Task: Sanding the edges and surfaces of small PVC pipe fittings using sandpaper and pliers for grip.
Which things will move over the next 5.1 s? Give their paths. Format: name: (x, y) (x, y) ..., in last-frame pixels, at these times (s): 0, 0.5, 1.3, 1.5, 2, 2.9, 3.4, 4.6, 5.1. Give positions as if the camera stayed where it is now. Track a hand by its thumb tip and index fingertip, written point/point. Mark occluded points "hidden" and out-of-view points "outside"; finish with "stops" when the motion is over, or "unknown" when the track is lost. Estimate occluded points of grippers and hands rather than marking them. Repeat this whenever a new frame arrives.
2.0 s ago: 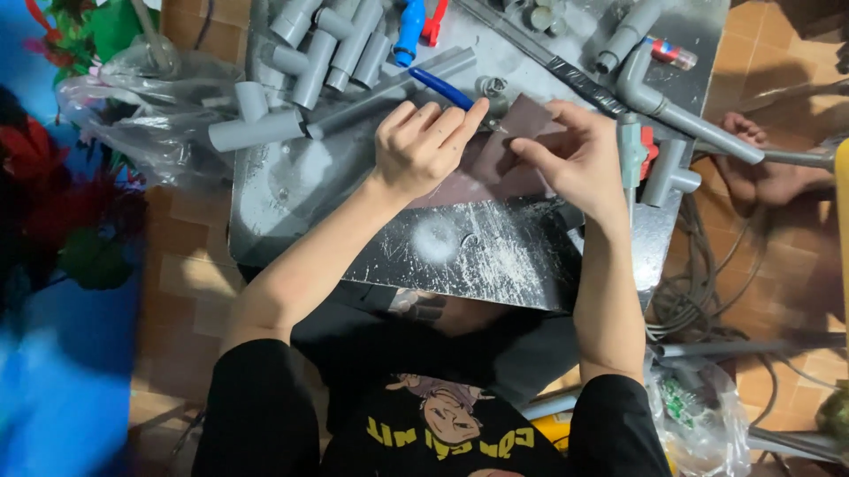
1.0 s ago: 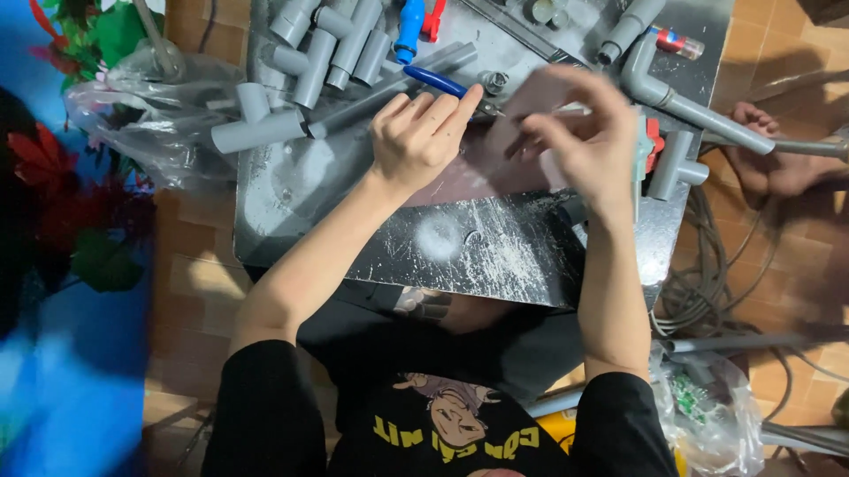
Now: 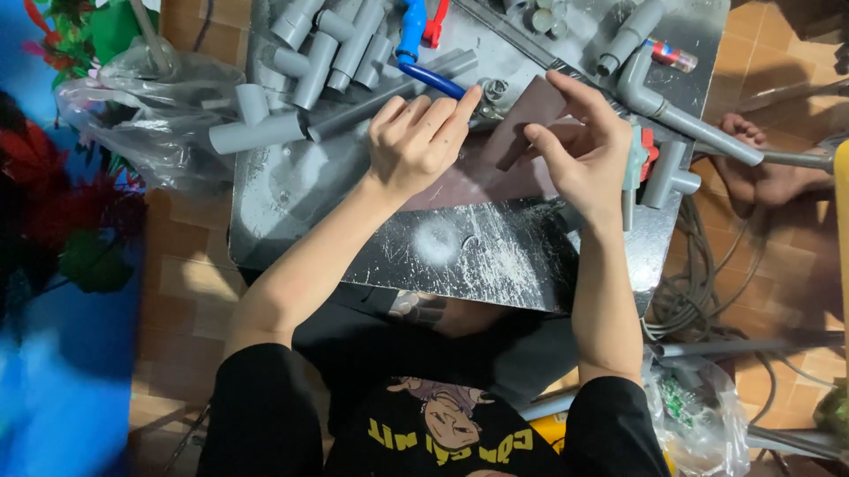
blue-handled cutting pliers: (456, 97) (452, 112) (475, 126) (470, 129) (462, 133) (463, 134) (468, 134) (470, 145) (472, 149)
small brown sandpaper block: (524, 122) (545, 115) (557, 104) (562, 103) (539, 116) (559, 89) (530, 107) (539, 111) (558, 96)
left hand: (455, 97)/(472, 83) (457, 93)/(474, 81) (499, 143)/(469, 116) (478, 140)/(459, 121) (469, 143)/(456, 125) (471, 140)/(457, 126) (477, 144)/(464, 127) (475, 165)/(481, 130) (471, 170)/(483, 144)
right hand: (530, 132)/(554, 74) (549, 121)/(595, 57) (550, 111)/(562, 86) (557, 108)/(568, 83) (540, 123)/(548, 98) (557, 98)/(549, 67) (518, 126)/(512, 97) (525, 129)/(521, 102) (560, 105)/(540, 90)

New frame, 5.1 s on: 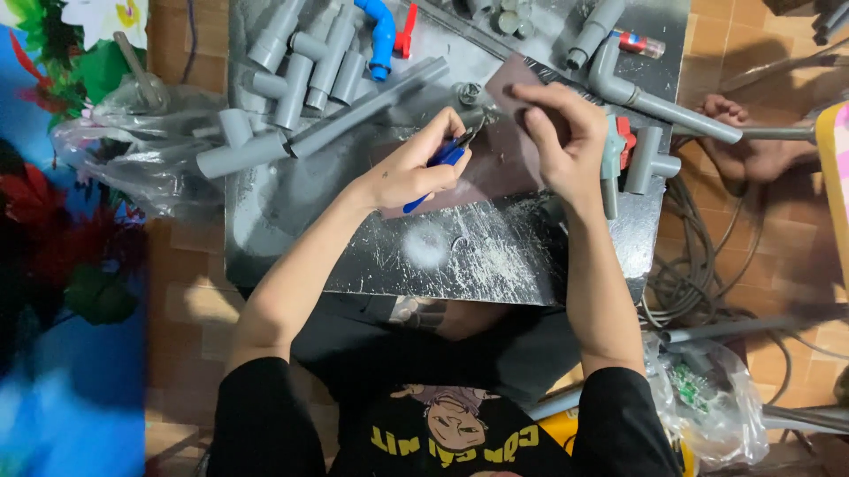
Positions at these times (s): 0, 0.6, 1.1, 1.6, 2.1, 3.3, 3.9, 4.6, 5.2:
small brown sandpaper block: (527, 98) (500, 121) (519, 99) (556, 75) (550, 78) (546, 82) (535, 85) (549, 71) (550, 68)
left hand: (450, 175)/(459, 150) (450, 183)/(462, 157) (437, 184)/(453, 164) (442, 186)/(462, 169) (441, 178)/(434, 133) (300, 331)/(289, 334) (294, 326)/(259, 307) (436, 199)/(431, 145) (431, 156)/(426, 149)
right hand: (529, 107)/(509, 94) (479, 146)/(487, 114) (501, 123)/(508, 88) (537, 96)/(551, 60) (530, 95)/(543, 60) (530, 98)/(542, 66) (519, 100)/(530, 66) (547, 82)/(568, 34) (549, 82)/(563, 37)

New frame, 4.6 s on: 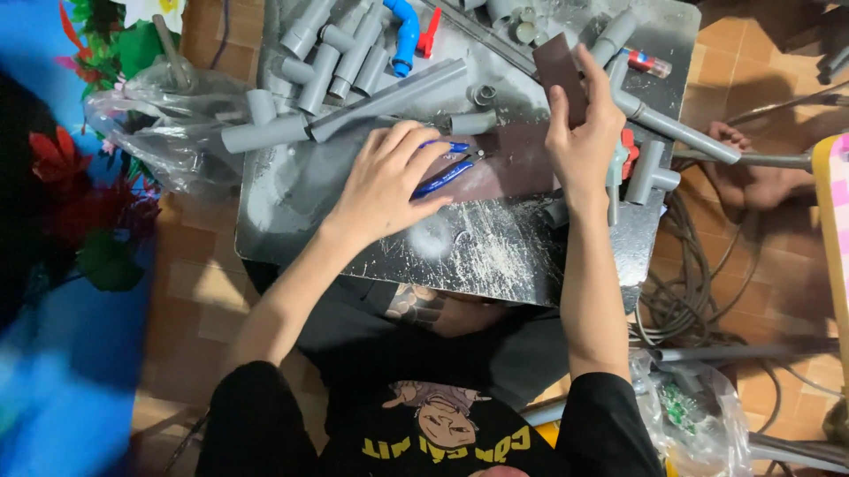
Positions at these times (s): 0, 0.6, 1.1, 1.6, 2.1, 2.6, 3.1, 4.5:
blue-handled cutting pliers: (448, 162) (448, 162) (448, 162) (456, 152) (457, 145) (452, 138) stops
small brown sandpaper block: (561, 81) (564, 77) (562, 77) (559, 82) (551, 85) (549, 88) (551, 90) (532, 101)
left hand: (446, 197)/(446, 145) (444, 156)/(440, 149) (445, 149)/(441, 146) (448, 151)/(444, 148) (448, 146)/(443, 148) (450, 145)/(445, 147) (447, 147)/(451, 140) (472, 126)/(470, 127)
right hand: (559, 92)/(581, 48) (560, 91)/(576, 49) (560, 93)/(575, 52) (558, 97)/(569, 57) (552, 101)/(563, 60) (553, 103)/(561, 61) (551, 104)/(560, 64) (490, 149)/(491, 120)

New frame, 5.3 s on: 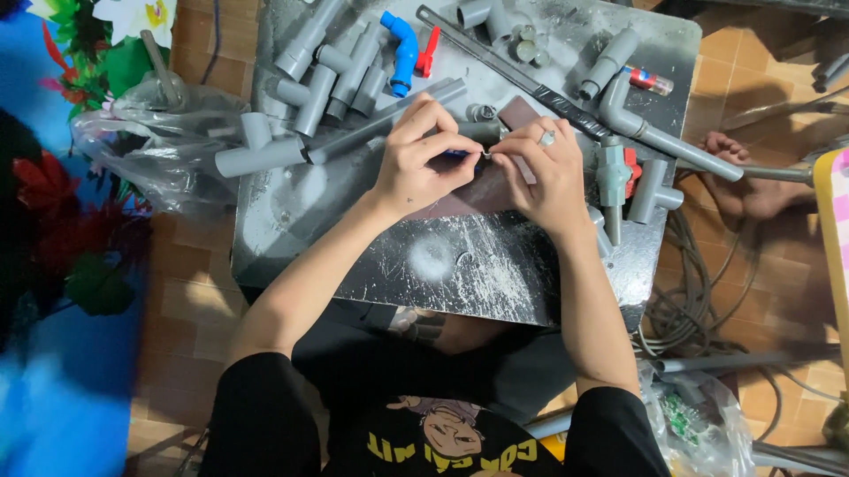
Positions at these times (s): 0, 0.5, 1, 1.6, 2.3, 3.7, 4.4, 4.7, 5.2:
small bent metal wire: (486, 155) (504, 151) (497, 148) (495, 145) (488, 140) (491, 140) (494, 154) stops
left hand: (478, 141)/(480, 150) (487, 144)/(489, 148) (493, 153)/(497, 145) (489, 154)/(489, 141) (474, 132)/(475, 121) (475, 132)/(472, 122) (479, 139)/(480, 128) (486, 149)/(484, 132) (497, 161)/(491, 145)
right hand: (493, 145)/(493, 145) (514, 140)/(503, 153) (503, 146)/(500, 146) (501, 146)/(501, 143) (502, 139)/(503, 141) (513, 140)/(503, 159) (504, 145)/(503, 153) stops

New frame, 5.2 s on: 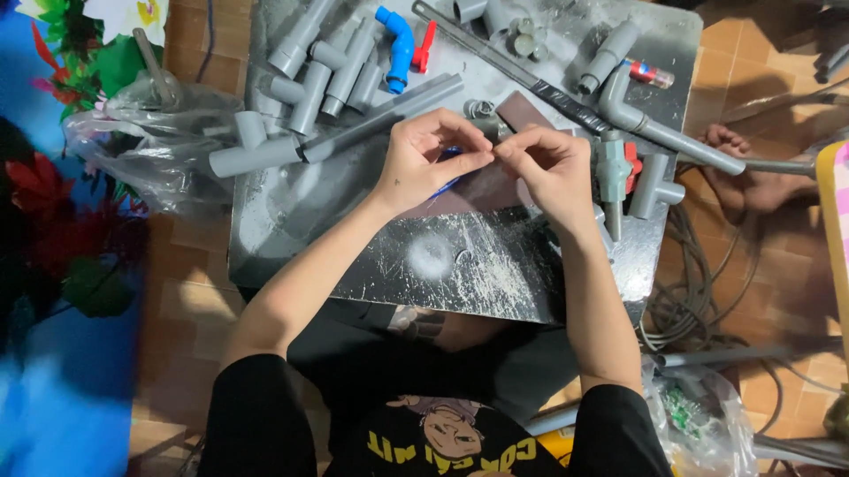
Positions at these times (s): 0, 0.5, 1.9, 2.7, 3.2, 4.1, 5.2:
small bent metal wire: (494, 152) (494, 153) (481, 154) (489, 149) (484, 137) (487, 146) (486, 148)
left hand: (494, 158)/(488, 142) (495, 162)/(492, 154) (470, 143)/(443, 148) (487, 156)/(474, 144) (481, 133)/(471, 131) (481, 145)/(486, 136) (478, 150)/(479, 140)
right hand: (499, 146)/(503, 154) (497, 145)/(501, 151) (491, 154)/(492, 164) (494, 141)/(494, 139) (492, 140)/(492, 135) (493, 143)/(493, 139) (489, 146)/(487, 142)

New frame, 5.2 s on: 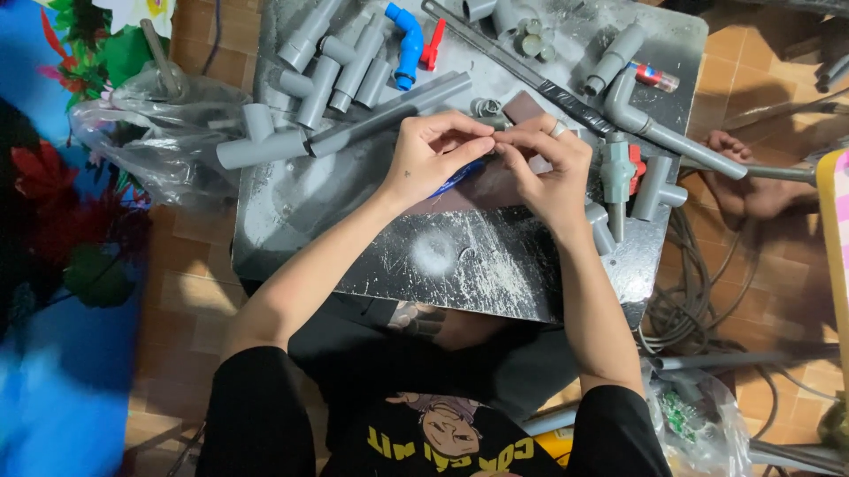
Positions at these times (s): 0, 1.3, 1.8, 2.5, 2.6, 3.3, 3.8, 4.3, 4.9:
small bent metal wire: (495, 140) (499, 134) (499, 137) (488, 119) (487, 119) (489, 138) (499, 137) stops
left hand: (486, 143)/(488, 133) (494, 140)/(497, 125) (494, 139)/(497, 124) (486, 129)/(485, 114) (486, 126)/(485, 111) (486, 138)/(486, 117) (497, 149)/(493, 120) stops

